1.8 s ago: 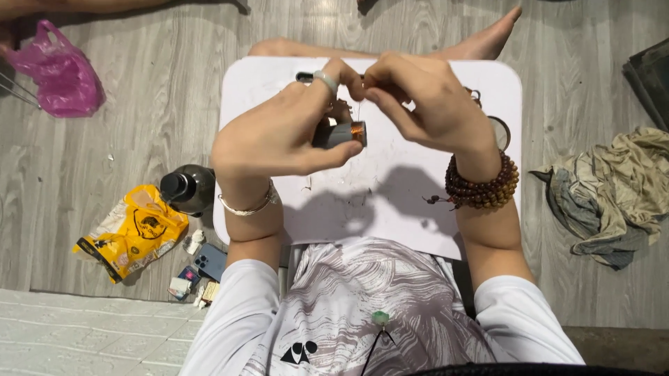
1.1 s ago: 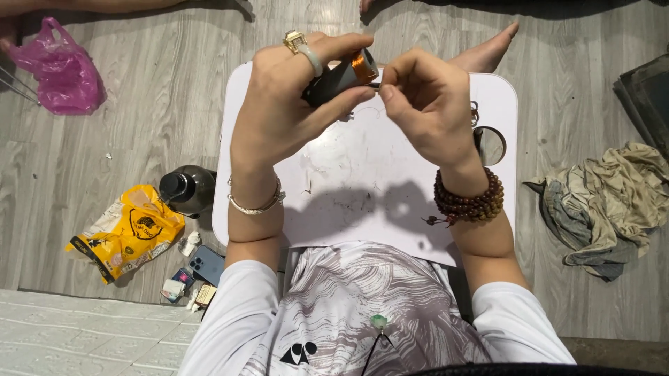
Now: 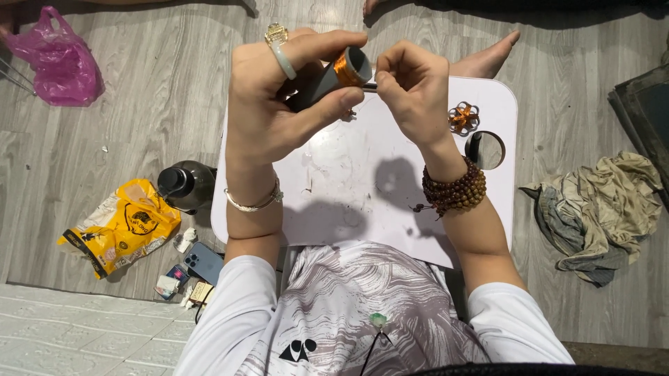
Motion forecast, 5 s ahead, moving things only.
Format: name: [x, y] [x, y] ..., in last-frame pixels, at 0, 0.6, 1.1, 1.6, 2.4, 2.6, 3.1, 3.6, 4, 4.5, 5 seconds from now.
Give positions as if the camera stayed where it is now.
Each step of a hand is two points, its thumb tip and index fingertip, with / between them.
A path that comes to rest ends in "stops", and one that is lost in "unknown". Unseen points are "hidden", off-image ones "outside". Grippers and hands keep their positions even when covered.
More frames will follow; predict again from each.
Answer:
grey plastic tube wound with copper wire: [332, 78] [310, 92] [307, 111] [286, 171] [312, 139] [335, 123] [362, 118] [360, 61] [333, 39] [340, 41] [338, 49]
small motor rotor with copper windings and shaft: hidden [338, 109] [338, 109] [323, 98] [365, 75] stops
left hand: [370, 100]/[358, 40] [339, 120]/[325, 58] [336, 144]/[321, 77] [311, 198]/[297, 134] [344, 166]/[337, 101] [372, 144]/[370, 86] [364, 137]/[384, 105] [375, 71]/[365, 40] [349, 53]/[330, 37] [357, 63]/[340, 41] [355, 65]/[337, 37]
right hand: [376, 76]/[377, 75] [367, 65]/[368, 65] [355, 73]/[355, 73] [347, 85]/[346, 84] [357, 92]/[348, 65] [373, 149]/[355, 118] [380, 82]/[381, 84] [387, 84]/[382, 91] [360, 82]/[362, 92] [365, 83]/[361, 90] [373, 89]/[368, 96]

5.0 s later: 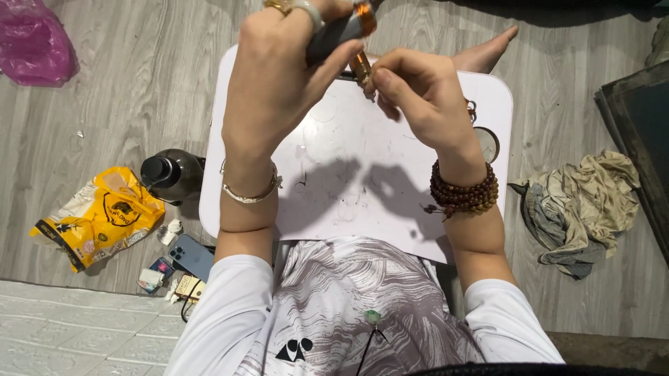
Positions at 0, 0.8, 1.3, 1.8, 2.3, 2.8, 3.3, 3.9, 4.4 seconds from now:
grey plastic tube wound with copper wire: [342, 32] [329, 115] [340, 84] [342, 25] [357, 37] [337, 123] [362, 101] [344, 52] [354, 50]
left hand: [358, 51]/[343, 18] [338, 135]/[340, 107] [338, 96]/[335, 68] [357, 31]/outside [372, 41]/[366, 9] [343, 142]/[350, 109] [377, 127]/[384, 87] [373, 67]/[367, 15] [371, 64]/[370, 26]
right hand: [375, 78]/[369, 85] [373, 92]/[371, 96] [373, 75]/[371, 68] [384, 84]/[377, 80] [375, 82]/[373, 87] [380, 57]/[378, 60] [384, 85]/[378, 84] [376, 81]/[369, 88] [389, 74]/[388, 76]

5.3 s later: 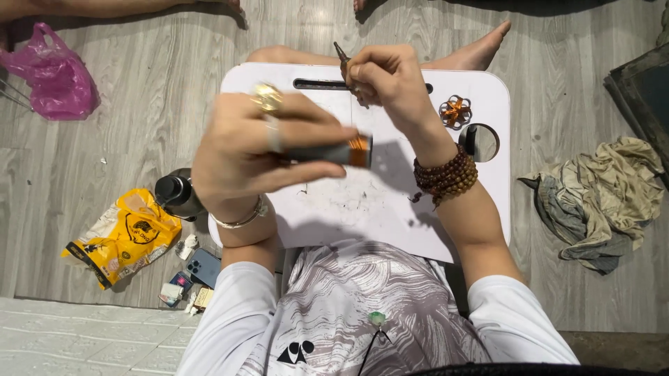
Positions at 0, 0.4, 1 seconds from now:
grey plastic tube wound with copper wire: [329, 151] [321, 80] [325, 103]
left hand: [340, 175]/[343, 133] [327, 90]/[320, 77] [332, 112]/[325, 95]
right hand: [354, 70]/[348, 78] [393, 70]/[385, 79] [364, 67]/[362, 73]

